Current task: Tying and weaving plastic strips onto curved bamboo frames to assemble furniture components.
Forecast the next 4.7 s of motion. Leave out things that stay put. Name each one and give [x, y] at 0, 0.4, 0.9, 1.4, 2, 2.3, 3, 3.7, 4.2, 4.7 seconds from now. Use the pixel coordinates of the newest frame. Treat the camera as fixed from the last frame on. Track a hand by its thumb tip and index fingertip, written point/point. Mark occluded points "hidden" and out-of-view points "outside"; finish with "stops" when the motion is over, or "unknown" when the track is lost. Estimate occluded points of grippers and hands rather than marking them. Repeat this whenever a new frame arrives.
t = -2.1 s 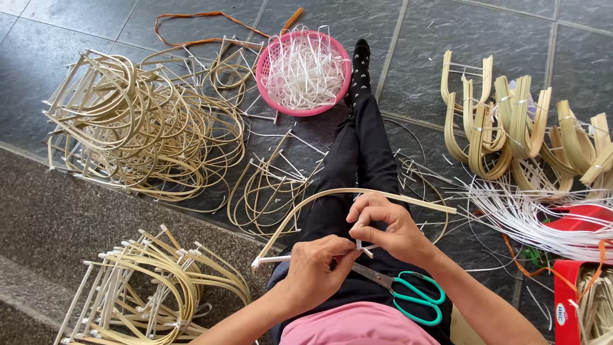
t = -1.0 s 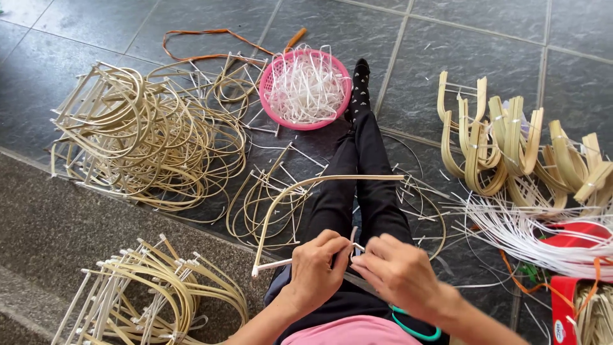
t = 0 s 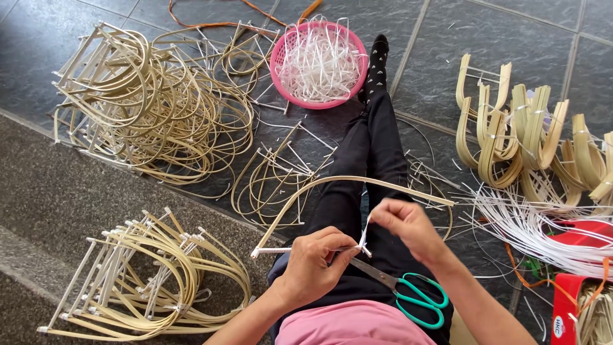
curved bamboo frame with white crossbar: [330, 179] [334, 182] [338, 178] [340, 180] [341, 184] [338, 190] stops
white plastic tying strip: [365, 233] [373, 255] [359, 239] [357, 238] [353, 234] [353, 232] [362, 244] [365, 243] [370, 263] [380, 319]
left hand: [356, 250]/[355, 246] [346, 235]/[346, 232] [348, 240]/[348, 237] [348, 241]/[347, 240] [342, 236]/[343, 238] [340, 233]/[342, 234] [352, 255]/[356, 253] [361, 263]/[359, 258] [352, 249]/[363, 237] [350, 247]/[349, 242]
right hand: [376, 215]/[372, 223] [391, 269]/[388, 263] [363, 244]/[358, 235] [361, 238]/[354, 243] [350, 230]/[357, 227] [350, 228]/[348, 223] [356, 233]/[356, 237] [359, 230]/[363, 234] [385, 277]/[370, 288] [370, 269]/[375, 276]

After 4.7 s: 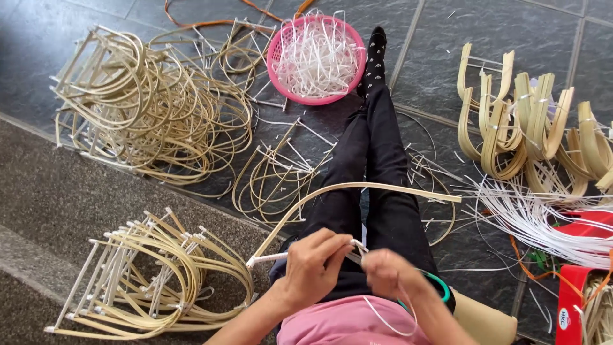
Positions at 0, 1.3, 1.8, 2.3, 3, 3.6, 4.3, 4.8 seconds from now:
curved bamboo frame with white crossbar: [333, 187] [334, 200] [356, 197] [284, 253] [269, 271] stops
white plastic tying strip: [383, 316] [406, 275] [449, 269] [430, 278] [422, 276] [450, 260] [463, 284] [467, 320]
left hand: [350, 245]/[349, 240] [395, 240]/[407, 240] [425, 163]/[425, 149] [382, 228]/[388, 224] [400, 277]/[391, 253] [388, 272]/[392, 261] [389, 272]/[394, 264] [387, 274]/[393, 269]
right hand: [372, 267]/[377, 273] [398, 225]/[397, 215] [442, 236]/[442, 231] [406, 241]/[410, 236] [397, 251]/[397, 243] [395, 254]/[396, 251] [396, 258]/[398, 254] [395, 268]/[395, 256]

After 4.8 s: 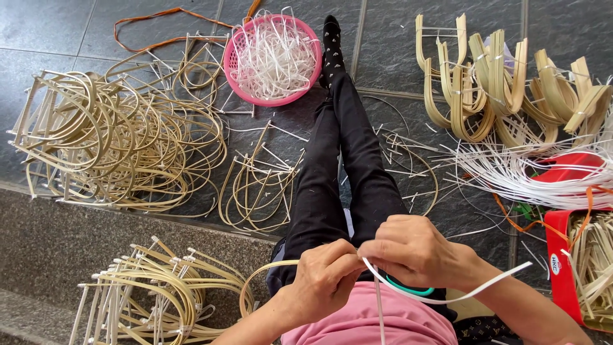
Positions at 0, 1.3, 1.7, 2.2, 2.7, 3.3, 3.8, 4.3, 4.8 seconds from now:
curved bamboo frame with white crossbar: [244, 287] [245, 283] [247, 288] [245, 280] [250, 282] [266, 271] [285, 275] [278, 266] [276, 271]
white plastic tying strip: [441, 300] [376, 273] [408, 281] [385, 271] [408, 267] [370, 216] [373, 218] [402, 265] [369, 212]
left hand: [361, 268]/[365, 262] [356, 262]/[370, 246] [363, 275]/[378, 256] [358, 260]/[373, 247] [365, 270]/[380, 253] [342, 216]/[350, 207] [359, 227]/[367, 212] [344, 208]/[349, 199] [353, 221]/[361, 206]
right hand: [368, 260]/[364, 249] [388, 288]/[386, 289] [384, 238]/[380, 251] [397, 282]/[396, 295] [387, 217]/[386, 240] [387, 243]/[380, 240] [373, 223]/[370, 215] [428, 300]/[418, 289] [380, 227]/[373, 215]

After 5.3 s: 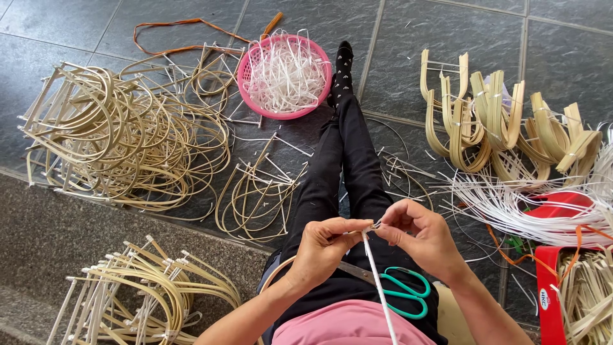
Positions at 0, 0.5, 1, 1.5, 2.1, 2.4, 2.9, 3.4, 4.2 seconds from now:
curved bamboo frame with white crossbar: [271, 277] [262, 277] [262, 278] [267, 270] [367, 283] [308, 280] [367, 306] [371, 329] [362, 294]
white plastic tying strip: [375, 226] [378, 225] [375, 231] [372, 236] [328, 213] [341, 220] [338, 233] [346, 234] [350, 155]
left hand: [362, 236]/[370, 223] [359, 239]/[372, 225] [361, 241]/[373, 229] [367, 242]/[373, 233] [368, 246]/[380, 240] [363, 244]/[380, 238] [367, 267]/[380, 258] [377, 296]/[389, 295] [355, 243]/[371, 236]
right hand: [381, 231]/[383, 224] [384, 233]/[387, 226] [380, 237]/[383, 231] [377, 245]/[373, 230] [404, 212]/[386, 190] [392, 258]/[387, 248] [393, 271]/[395, 277] [372, 269]/[375, 267] [360, 178]/[357, 190]

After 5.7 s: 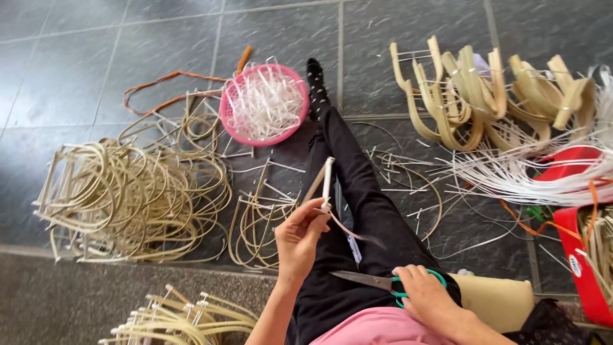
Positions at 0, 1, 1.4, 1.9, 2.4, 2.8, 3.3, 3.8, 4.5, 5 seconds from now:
curved bamboo frame with white crossbar: [321, 182] [345, 231] [366, 240] [316, 162] [277, 173] [282, 173] [264, 174] [254, 214] stops
white plastic tying strip: [352, 234] [358, 285] [353, 283] [367, 228] [351, 186] [376, 201] [339, 153] hidden hidden hidden
green-handled scissors: [393, 285] [413, 264] [411, 265] [418, 279] [385, 276] [390, 280] [394, 272] [376, 281] stops
long curved bamboo strip: [437, 190] [437, 190] [437, 190] [437, 190] [437, 190] [437, 190] [437, 190] [437, 190] [422, 192] [449, 184]
left hand: [325, 217]/[322, 199] [347, 252]/[344, 243] [349, 257]/[348, 246] [319, 209]/[316, 191] [328, 223]/[326, 219] [329, 225]/[329, 219] [303, 218]/[302, 214] [291, 213]/[277, 200] [309, 211]/[295, 194] [308, 214]/[293, 198]
right hand: [406, 295]/[394, 269] [410, 295]/[406, 253] [408, 296]/[406, 252] [422, 303]/[405, 262] [384, 301]/[377, 272] [383, 303]/[379, 270] [397, 292]/[380, 275] [385, 297]/[383, 271] [408, 246]/[406, 243] [422, 222]/[421, 214]

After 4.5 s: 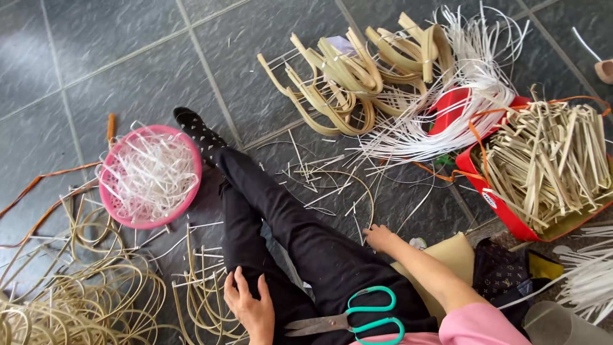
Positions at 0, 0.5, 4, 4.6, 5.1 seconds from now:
long curved bamboo strip: [368, 190] [385, 189] [245, 274] outside outside
short flat bamboo piece: hidden hidden [419, 194] [261, 335] [262, 328]
left hand: [261, 277]/[237, 267] [261, 278]/[238, 270] [295, 321]/[291, 314] outside/[290, 335] outside
right hand: [376, 245]/[373, 241] [376, 231]/[373, 225] [449, 204]/[449, 197] [314, 317]/[304, 316] outside/[304, 344]

